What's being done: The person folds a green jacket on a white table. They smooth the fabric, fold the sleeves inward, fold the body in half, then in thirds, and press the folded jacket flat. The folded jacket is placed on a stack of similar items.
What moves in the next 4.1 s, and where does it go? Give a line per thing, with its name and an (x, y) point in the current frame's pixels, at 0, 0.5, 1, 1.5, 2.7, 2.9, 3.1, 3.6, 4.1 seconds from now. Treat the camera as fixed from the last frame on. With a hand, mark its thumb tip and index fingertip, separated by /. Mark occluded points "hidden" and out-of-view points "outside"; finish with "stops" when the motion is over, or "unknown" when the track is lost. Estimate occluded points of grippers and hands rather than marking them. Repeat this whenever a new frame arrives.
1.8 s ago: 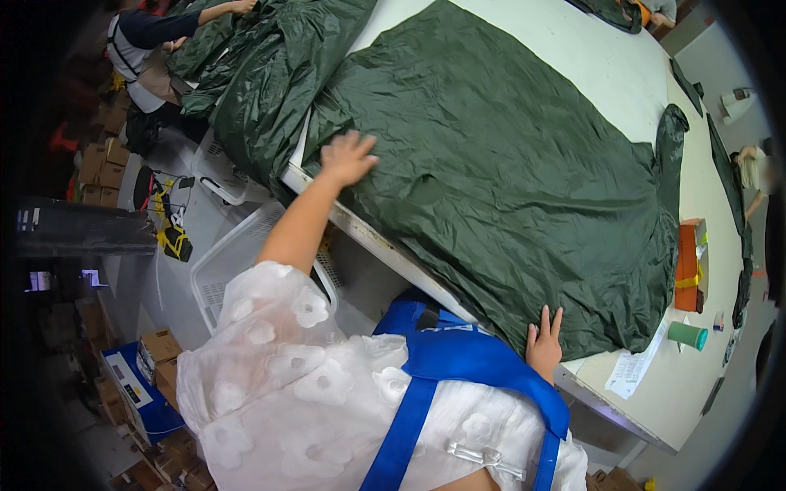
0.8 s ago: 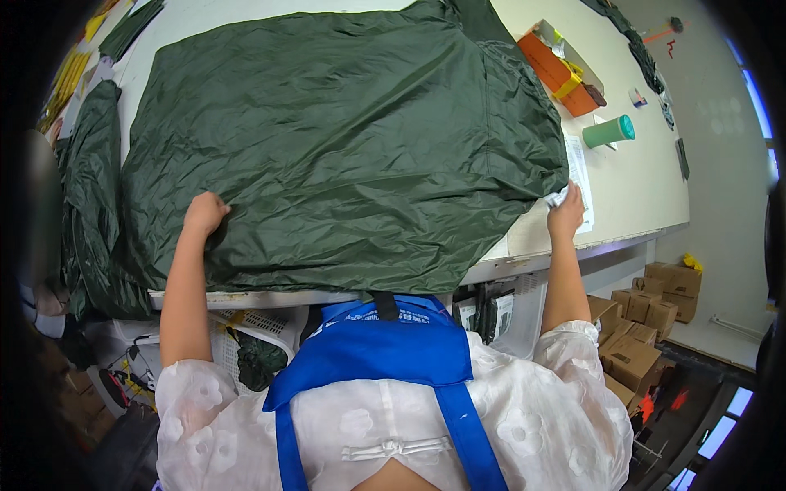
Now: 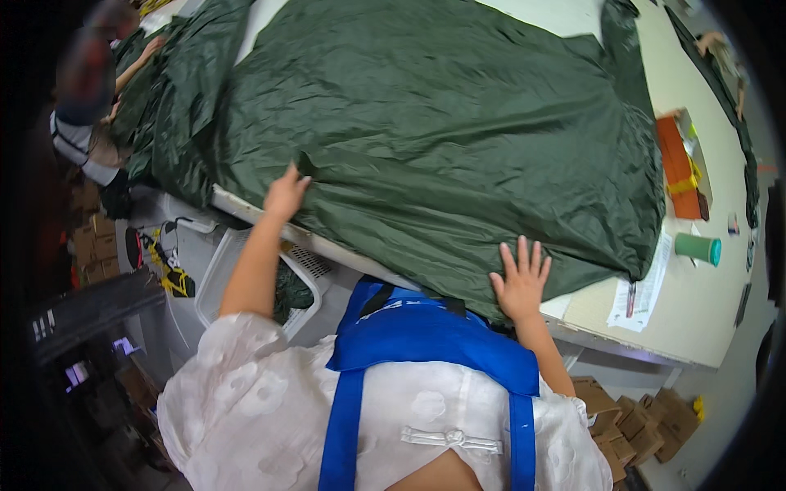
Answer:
dark green jacket: (442, 147) (376, 135) (362, 154) (440, 129) (413, 159) (406, 154) (408, 144) (455, 166) (473, 144)
left hand: (305, 176)/(293, 159) (226, 154)/(200, 160) (182, 180)/(182, 182) (326, 100)/(322, 76) (340, 179)/(338, 152) (261, 170)/(252, 150) (251, 165)/(243, 141) (297, 123)/(305, 97) (590, 155)/(598, 133)
right hand: (501, 272)/(511, 244) (527, 318)/(521, 295) (554, 335)/(557, 321) (598, 186)/(609, 180) (529, 230)/(536, 204) (527, 232)/(534, 206) (515, 238)/(523, 211) (531, 228)/(529, 210) (633, 88)/(638, 97)

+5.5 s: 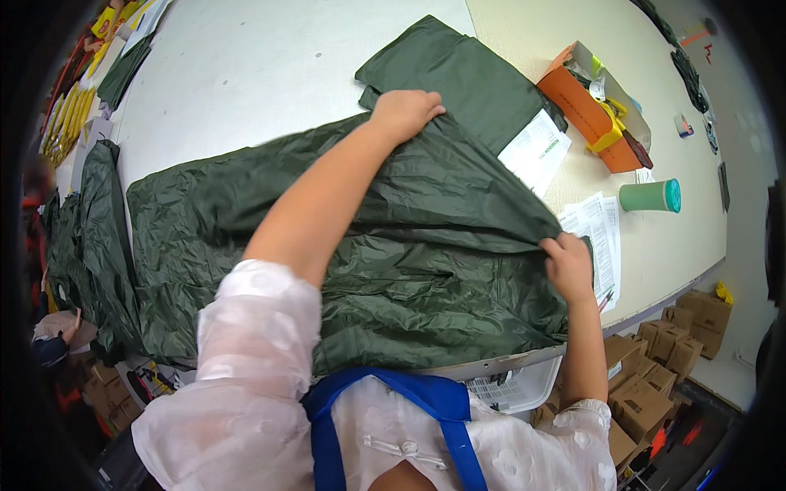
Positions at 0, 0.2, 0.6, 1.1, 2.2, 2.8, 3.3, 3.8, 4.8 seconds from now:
dark green jacket: (368, 252) (360, 255) (292, 260) (276, 248) (268, 325) (301, 315) (334, 326) (358, 319) (314, 313)
left hand: (441, 115)/(429, 112) (424, 139)/(424, 116) (203, 210)/(202, 214) (190, 187)/(181, 173) (219, 352)/(215, 352) (387, 319)/(385, 288) (317, 270)/(319, 255) (316, 262)/(320, 252) (347, 330)/(343, 303)
right hand: (553, 261)/(550, 254) (506, 226)/(511, 196) (435, 166)/(441, 135) (439, 144)/(442, 126) (480, 348)/(465, 340) (447, 351)/(433, 344) (443, 357)/(423, 351) (446, 359)/(426, 350) (365, 296)/(354, 262)

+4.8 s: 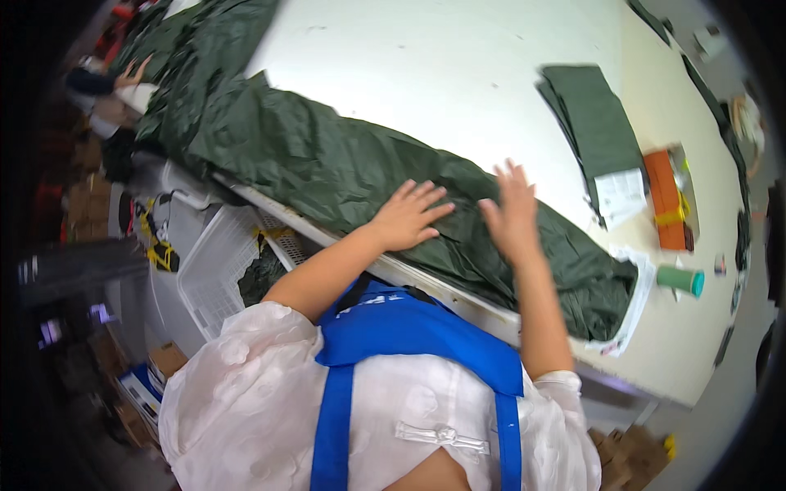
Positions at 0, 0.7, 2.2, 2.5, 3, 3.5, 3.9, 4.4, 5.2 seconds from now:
dark green jacket: (424, 196) (354, 155) (293, 135) (314, 138) (333, 132) (325, 131) (331, 142) (358, 154) (345, 136)
left hand: (435, 232)/(451, 205) (252, 138)/(235, 130) (252, 95)/(254, 78) (265, 103)/(268, 81) (258, 109)/(262, 97) (246, 136)/(235, 129) (240, 148)/(235, 137) (281, 115)/(279, 92) (270, 90)/(268, 74)
right hand: (484, 205)/(498, 171) (475, 178)/(490, 159) (285, 98)/(290, 104) (307, 81)/(319, 76) (386, 101)/(403, 109) (381, 109)/(398, 92) (391, 157)/(412, 130) (499, 159)/(512, 157) (348, 183)/(356, 152)

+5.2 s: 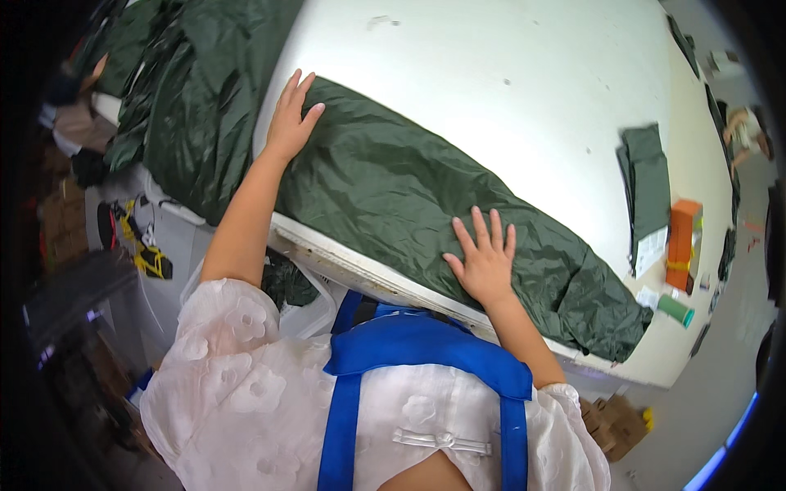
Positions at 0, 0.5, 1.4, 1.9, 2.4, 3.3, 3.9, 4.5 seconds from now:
dark green jacket: (448, 206) (387, 211) (394, 232) (416, 228) (413, 229) (489, 248) (621, 316) (594, 306)
left hand: (317, 112)/(312, 86) (287, 189)/(271, 176) (327, 238)/(328, 229) (354, 243)/(361, 230) (357, 244)/(365, 229) (433, 303)/(448, 277) (562, 330)/(582, 311) (561, 317)/(574, 299)
right hand: (447, 258)/(457, 223) (364, 163)/(333, 142) (370, 149)/(361, 146) (388, 166)/(376, 157) (332, 166)/(351, 141) (377, 151)/(385, 138) (675, 353)/(686, 340) (635, 321)/(633, 320)

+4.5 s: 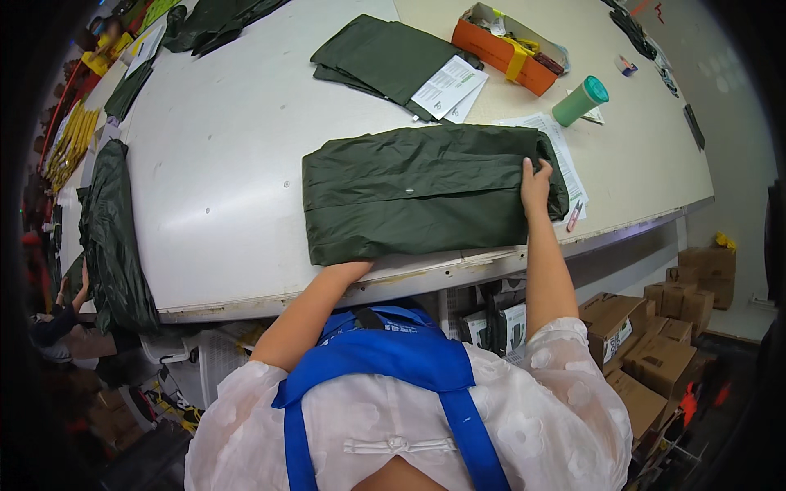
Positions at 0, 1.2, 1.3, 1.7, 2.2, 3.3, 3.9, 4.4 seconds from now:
dark green jacket: (430, 193) (394, 215) (398, 214) (395, 218) (391, 223) (394, 208) stops
left hand: (379, 233)/(375, 207) (311, 294)/(316, 281) (286, 244)/(288, 230) (293, 164)/(296, 178) (287, 183)/(280, 195) (331, 226)/(329, 190) (329, 241)/(320, 210) (317, 201)/(309, 173)
right hand: (528, 159)/(535, 162) (520, 167)/(520, 177) (522, 166)/(520, 175) (524, 167)/(521, 176) (523, 171)/(524, 182) (524, 198)/(531, 201) (474, 171)/(480, 147) (476, 191)/(485, 165)

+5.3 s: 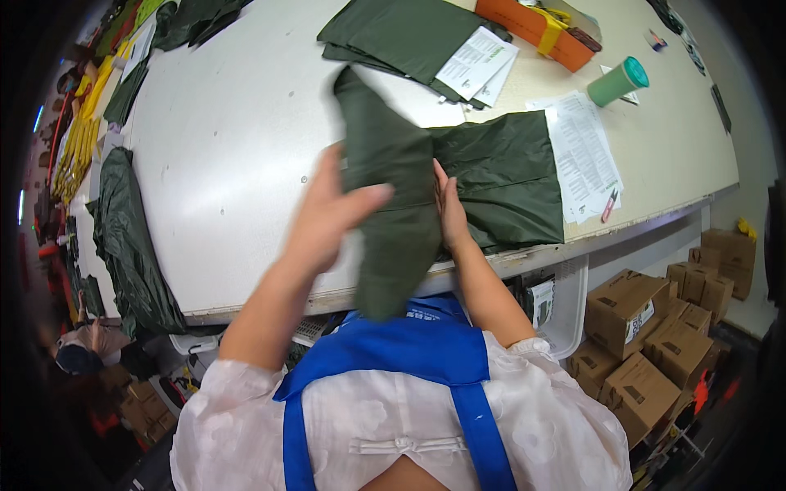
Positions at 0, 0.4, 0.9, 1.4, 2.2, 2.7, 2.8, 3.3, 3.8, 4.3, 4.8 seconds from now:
dark green jacket: (436, 184) (497, 181) (496, 182) (456, 174) (421, 194) (418, 202) (419, 202) (417, 204) (381, 222) (380, 221) (366, 273)
left hand: (387, 188)/(371, 149) (445, 196)/(422, 183) (451, 202)/(425, 182) (365, 200)/(424, 197) (383, 234)/(384, 216) (360, 236)/(397, 231) (363, 241)/(401, 235) (405, 257)/(408, 247) (434, 265)/(437, 269) (427, 270)/(437, 263) (338, 251)/(344, 235)
right hand: (453, 176)/(434, 162) (489, 181)/(459, 164) (577, 230)/(566, 230) (510, 208)/(490, 200) (507, 162)/(491, 170) (506, 177)/(482, 191) (510, 168)/(480, 186) (479, 181)/(475, 192) (434, 236)/(431, 192) (435, 263)/(419, 206) (435, 304)/(417, 235)

